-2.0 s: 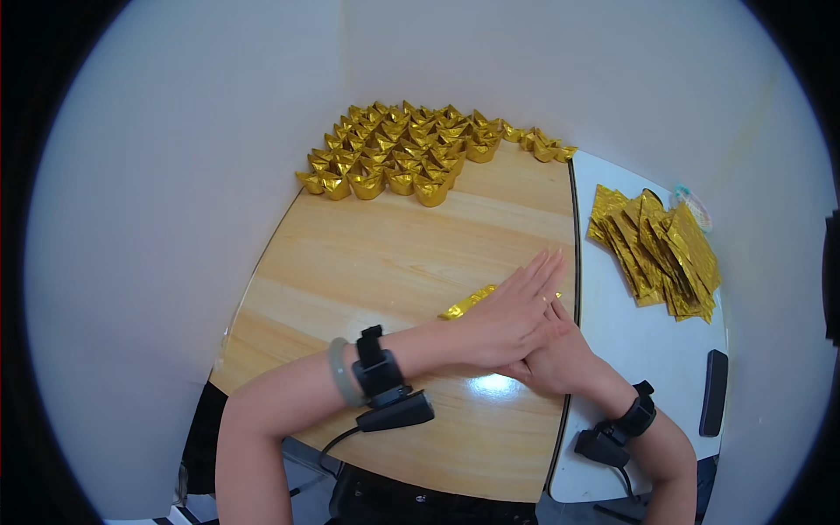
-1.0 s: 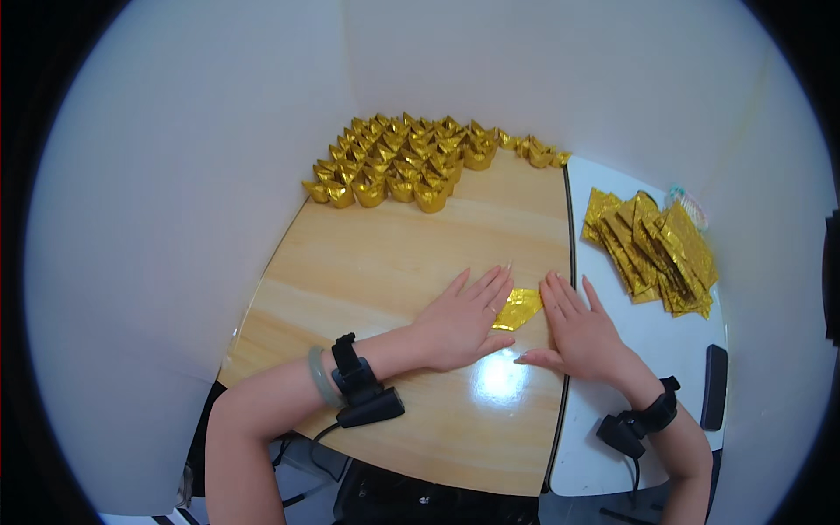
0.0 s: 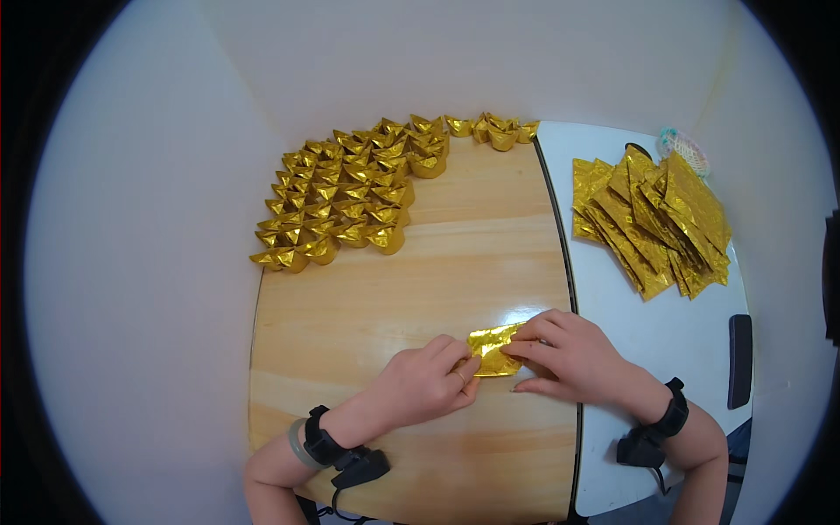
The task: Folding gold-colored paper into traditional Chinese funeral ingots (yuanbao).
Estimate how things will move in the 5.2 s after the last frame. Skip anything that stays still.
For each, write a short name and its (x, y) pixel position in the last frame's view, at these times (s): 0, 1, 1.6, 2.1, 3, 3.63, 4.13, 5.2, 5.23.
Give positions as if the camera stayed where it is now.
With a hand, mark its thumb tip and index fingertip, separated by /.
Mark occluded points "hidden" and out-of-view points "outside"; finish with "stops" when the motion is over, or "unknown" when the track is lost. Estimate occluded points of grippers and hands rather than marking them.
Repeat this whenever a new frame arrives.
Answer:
gold paper folded into an ingot: (496, 350) (502, 369) (501, 369) (503, 365) (496, 356) (492, 353) stops
left hand: (473, 380)/(472, 365) (473, 386)/(484, 371) (466, 387)/(489, 368) (467, 375)/(498, 363) (465, 376)/(479, 361) (466, 377)/(481, 357) (461, 375)/(489, 364) stops
right hand: (520, 388)/(514, 351) (533, 369)/(539, 351) (533, 368)/(538, 351) (534, 371)/(524, 342) (524, 452)/(513, 349) (519, 445)/(507, 349) (517, 447)/(506, 351) (511, 434)/(507, 340) (510, 434)/(507, 340)

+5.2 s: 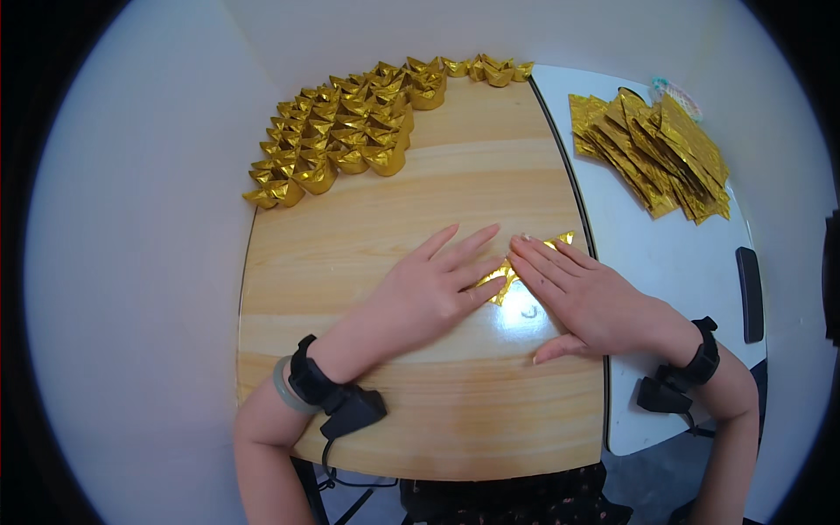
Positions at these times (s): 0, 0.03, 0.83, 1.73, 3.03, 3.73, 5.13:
gold paper folded into an ingot: (503, 276) (501, 275) (508, 249) (534, 278) (520, 267) (509, 287) (498, 281)
left hand: (473, 307)/(500, 285) (474, 310)/(501, 286) (476, 293)/(491, 262) (494, 289)/(526, 276) (478, 305)/(524, 305) (492, 289)/(502, 276) (488, 280)/(495, 251)
right hand: (532, 362)/(521, 256) (532, 362)/(521, 256) (528, 297)/(528, 216) (584, 310)/(552, 276) (538, 272)/(533, 255) (540, 296)/(528, 267) (541, 278)/(534, 261)

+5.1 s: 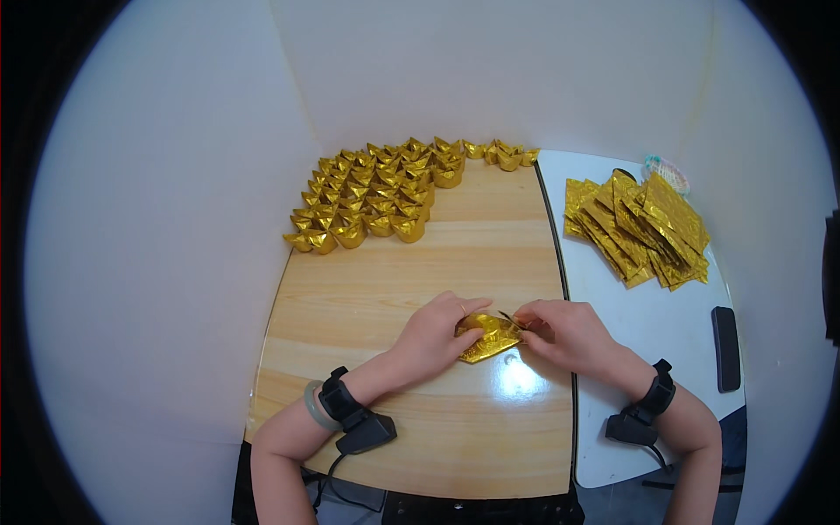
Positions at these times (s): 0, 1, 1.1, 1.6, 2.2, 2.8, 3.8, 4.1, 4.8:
gold paper folded into an ingot: (490, 337) (499, 352) (496, 354) (507, 321) (502, 342) (509, 344) (493, 338) (494, 342) (488, 328)
left hand: (481, 336)/(489, 313) (493, 349)/(494, 335) (494, 348)/(494, 333) (490, 328)/(489, 321) (482, 339)/(492, 331) (476, 342)/(503, 338) (478, 338)/(476, 322) (481, 341)/(476, 320) (486, 335)/(482, 326)
right hand: (525, 337)/(520, 323) (515, 349)/(519, 319) (513, 350)/(517, 319) (520, 333)/(512, 321) (535, 355)/(520, 350) (541, 348)/(516, 330) (502, 334)/(502, 314) (498, 340)/(502, 322) (497, 334)/(501, 324)

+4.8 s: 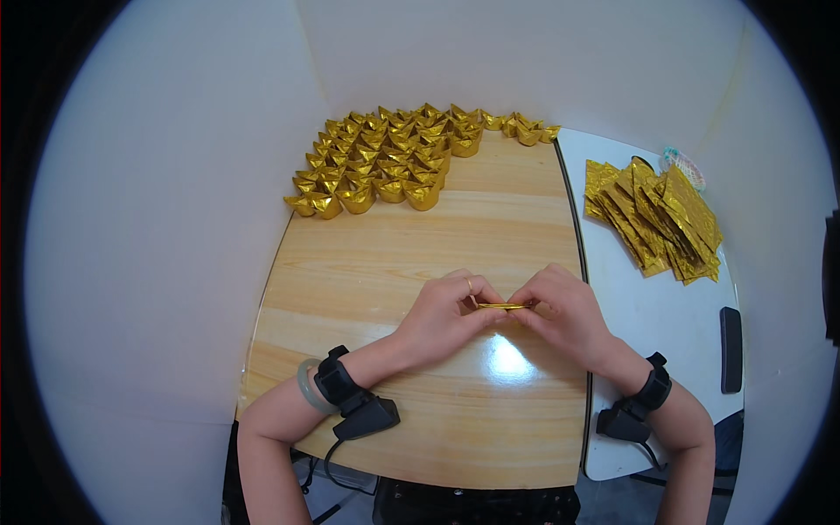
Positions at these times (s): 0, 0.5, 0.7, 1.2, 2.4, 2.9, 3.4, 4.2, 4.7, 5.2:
gold paper folded into an ingot: (503, 307) (506, 310) (502, 306) (508, 312) (499, 312) (499, 315) (505, 315) (501, 290) (504, 290) (530, 264)
left hand: (501, 315)/(497, 304) (494, 303)/(494, 301) (491, 296)/(492, 298) (487, 307)/(489, 303) (484, 318)/(490, 301) (487, 320)/(489, 303) (501, 317)/(498, 302) (492, 293)/(487, 282) (487, 285)/(488, 275) (517, 263)/(516, 258)
right hand: (512, 314)/(517, 304) (518, 299)/(519, 298) (516, 302)/(515, 300) (539, 314)/(525, 277) (527, 318)/(519, 310) (513, 314)/(517, 291) (511, 306)/(514, 303) (512, 297)/(517, 306) (516, 291)/(518, 292) (538, 263)/(538, 260)

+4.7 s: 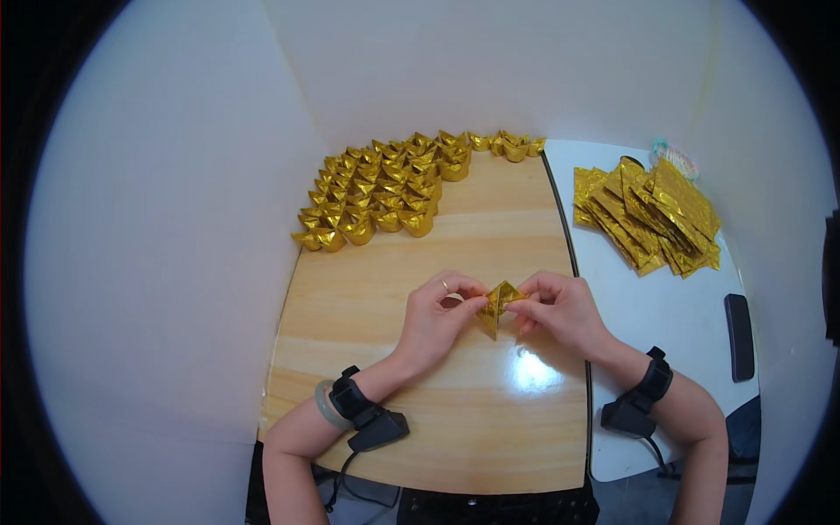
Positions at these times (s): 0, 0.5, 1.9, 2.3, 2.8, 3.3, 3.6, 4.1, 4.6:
gold paper folded into an ingot: (500, 304) (525, 278) (528, 289) (524, 292) (531, 291) (529, 278) (529, 277) (532, 281) (528, 289)
left hand: (484, 301)/(484, 292) (512, 278)/(512, 273) (511, 281)/(514, 266) (508, 275)/(524, 277) (503, 271)/(522, 274) (501, 270)/(525, 264) (510, 284)/(523, 258) stops
right hand: (511, 304)/(514, 305) (532, 275)/(533, 273) (534, 267)/(518, 279) (542, 270)/(527, 277) (545, 271)/(533, 258) (546, 269)/(526, 266) (552, 275)/(526, 267) (552, 274)/(523, 263) (546, 275)/(533, 266)

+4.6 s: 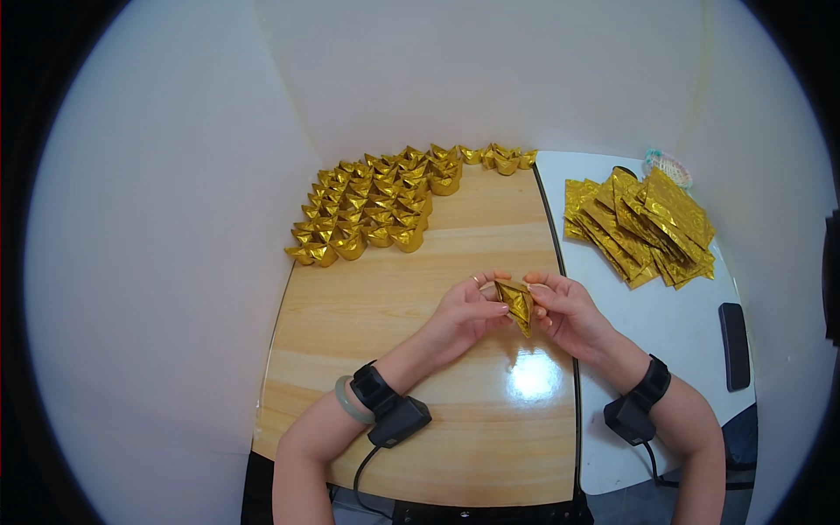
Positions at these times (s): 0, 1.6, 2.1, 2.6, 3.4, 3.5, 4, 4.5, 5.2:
gold paper folded into an ingot: (516, 303) (508, 305) (509, 303) (507, 304) (510, 301) (515, 298) (468, 196) (443, 194) (443, 194)
left hand: (501, 301)/(513, 278) (480, 308)/(502, 299) (483, 306)/(501, 301) (480, 305)/(499, 297) (481, 305)/(502, 296) (479, 301)/(499, 289) (512, 321)/(508, 284) (510, 324)/(509, 287) (499, 319)/(499, 283)
right hand: (534, 288)/(522, 279) (545, 312)/(528, 296) (544, 312)/(528, 293) (543, 313)/(523, 292) (541, 313)/(533, 301) (544, 306)/(537, 298) (490, 190)/(485, 191) (482, 186)/(475, 179) (632, 229)/(650, 217)

